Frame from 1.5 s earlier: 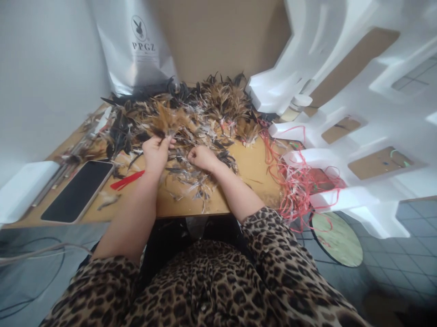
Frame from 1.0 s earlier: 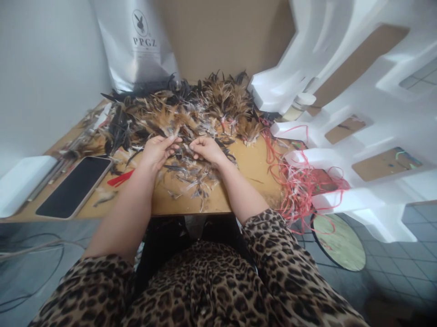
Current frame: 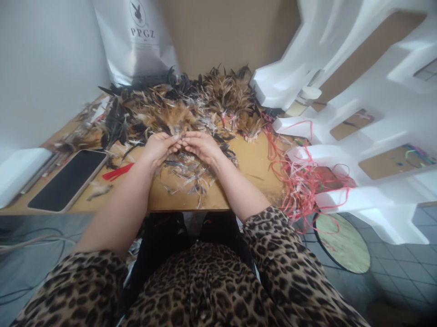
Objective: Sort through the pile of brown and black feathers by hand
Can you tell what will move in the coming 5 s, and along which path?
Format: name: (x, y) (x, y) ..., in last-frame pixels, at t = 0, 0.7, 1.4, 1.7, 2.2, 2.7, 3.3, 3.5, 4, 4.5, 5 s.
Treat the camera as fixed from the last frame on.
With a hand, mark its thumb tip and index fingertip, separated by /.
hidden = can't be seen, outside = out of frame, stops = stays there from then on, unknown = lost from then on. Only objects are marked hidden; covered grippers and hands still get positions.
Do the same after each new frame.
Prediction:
bunch of brown feathers: (175, 120) (176, 120) (176, 121) (177, 121) (181, 122) (181, 121) (158, 112) (160, 113) (161, 114) (163, 116) (169, 119)
left hand: (181, 137)/(180, 141) (182, 138)/(182, 140) (182, 137)/(179, 140) (183, 138)/(180, 142) (186, 140)/(184, 144) (186, 141)/(185, 145) (171, 129)/(171, 132) (174, 131)/(173, 135) (175, 132)/(174, 134) (178, 135)/(177, 136) (179, 136)/(179, 138)
right hand: (184, 140)/(184, 135) (190, 134)/(191, 134) (183, 135)/(185, 135) (186, 136)/(186, 136) (186, 136)/(188, 138) (185, 134)/(188, 137) (193, 148)/(191, 148) (195, 148)/(193, 150) (194, 146)/(193, 145) stops

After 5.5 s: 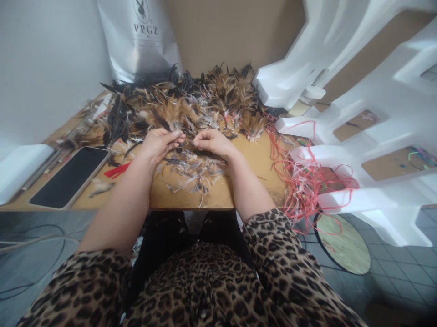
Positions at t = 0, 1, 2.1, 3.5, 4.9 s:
bunch of brown feathers: (171, 115) (176, 119) (181, 120) (163, 115) (178, 118)
left hand: (181, 133)/(180, 135) (184, 136)/(184, 138) (187, 140)/(187, 143) (177, 129)/(175, 133) (187, 138)/(186, 142)
right hand: (194, 144)/(195, 145) (191, 130)/(194, 134) (187, 134)/(191, 136) (187, 126)/(189, 129) (182, 129)/(185, 134)

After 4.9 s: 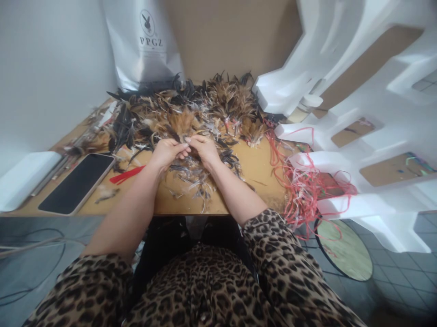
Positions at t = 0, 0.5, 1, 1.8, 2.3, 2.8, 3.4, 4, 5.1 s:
bunch of brown feathers: (182, 126) (187, 128) (184, 126) (187, 128) (191, 130) (194, 129) (178, 123) (174, 119) (186, 129)
left hand: (189, 145)/(189, 149) (190, 150)/(190, 155) (191, 147)/(191, 152) (191, 154)/(191, 157) (192, 153)/(192, 154) (190, 150)/(190, 153) (183, 138)/(182, 142) (177, 135)/(178, 137) (188, 147)/(188, 149)
right hand: (185, 138)/(188, 141) (183, 143)/(194, 151) (184, 144)/(187, 146) (185, 146)/(191, 151) (185, 145)/(187, 145) (184, 143)/(191, 146) (192, 173)/(191, 174) (195, 157)/(196, 159) (197, 147)/(195, 149)

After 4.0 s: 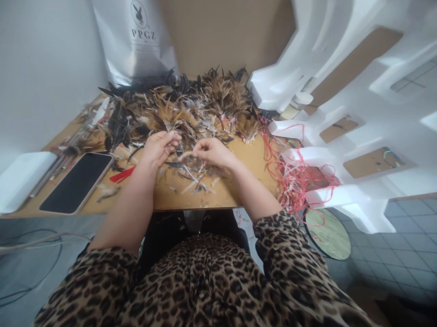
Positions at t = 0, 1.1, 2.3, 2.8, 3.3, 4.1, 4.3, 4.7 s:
bunch of brown feathers: (172, 118) (184, 127) (187, 131) (188, 129) (191, 127) (204, 134) (194, 129) (193, 135)
left hand: (176, 133)/(176, 136) (186, 145)/(186, 147) (194, 156)/(191, 159) (197, 163)/(190, 167) (189, 142)/(187, 145) (194, 146)/(192, 150) (191, 144)/(189, 147) (197, 161)/(193, 164)
right hand: (194, 155)/(194, 156) (195, 146)/(193, 147) (193, 145)/(193, 147) (188, 152)/(191, 154) (191, 143)/(191, 147) (195, 141)/(197, 144) (192, 144)/(193, 148) (191, 153)/(195, 154)

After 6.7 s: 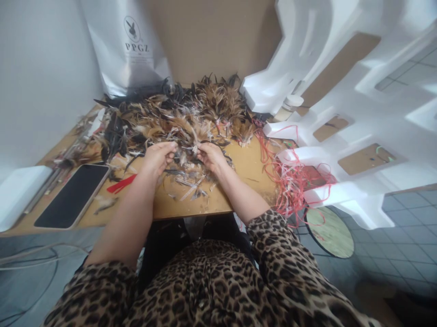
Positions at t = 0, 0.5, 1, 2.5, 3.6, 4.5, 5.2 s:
bunch of brown feathers: (191, 134) (189, 135) (188, 136) (184, 140) (181, 140) (185, 136) (186, 135)
left hand: (177, 145)/(177, 146) (186, 149)/(187, 147) (186, 149)/(185, 149) (187, 155)/(186, 155) (180, 153)/(179, 150) (182, 150)/(181, 148) (183, 147)/(180, 145)
right hand: (194, 144)/(201, 148) (190, 145)/(196, 150) (188, 146)/(194, 151) (188, 154)/(189, 158) (187, 158)/(186, 157) (184, 152)/(189, 150) (188, 149)/(195, 147)

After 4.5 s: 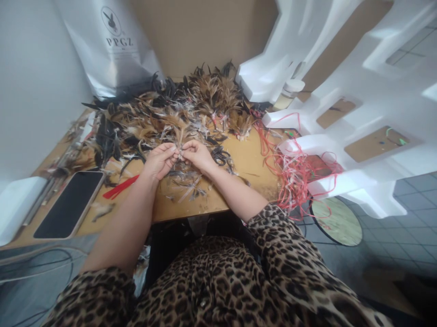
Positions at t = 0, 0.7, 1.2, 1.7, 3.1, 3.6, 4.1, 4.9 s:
bunch of brown feathers: (178, 134) (179, 133) (178, 133) (179, 138) (183, 139) stops
left hand: (177, 149)/(175, 148) (177, 147)/(174, 144) (179, 148)/(178, 147) (184, 154)/(182, 153) (185, 157)/(184, 153) (184, 158)/(183, 158) stops
right hand: (178, 152)/(184, 149) (182, 148)/(190, 145) (183, 151)/(182, 147) (184, 160)/(181, 159) (185, 156)/(184, 156) (186, 155)/(185, 156) stops

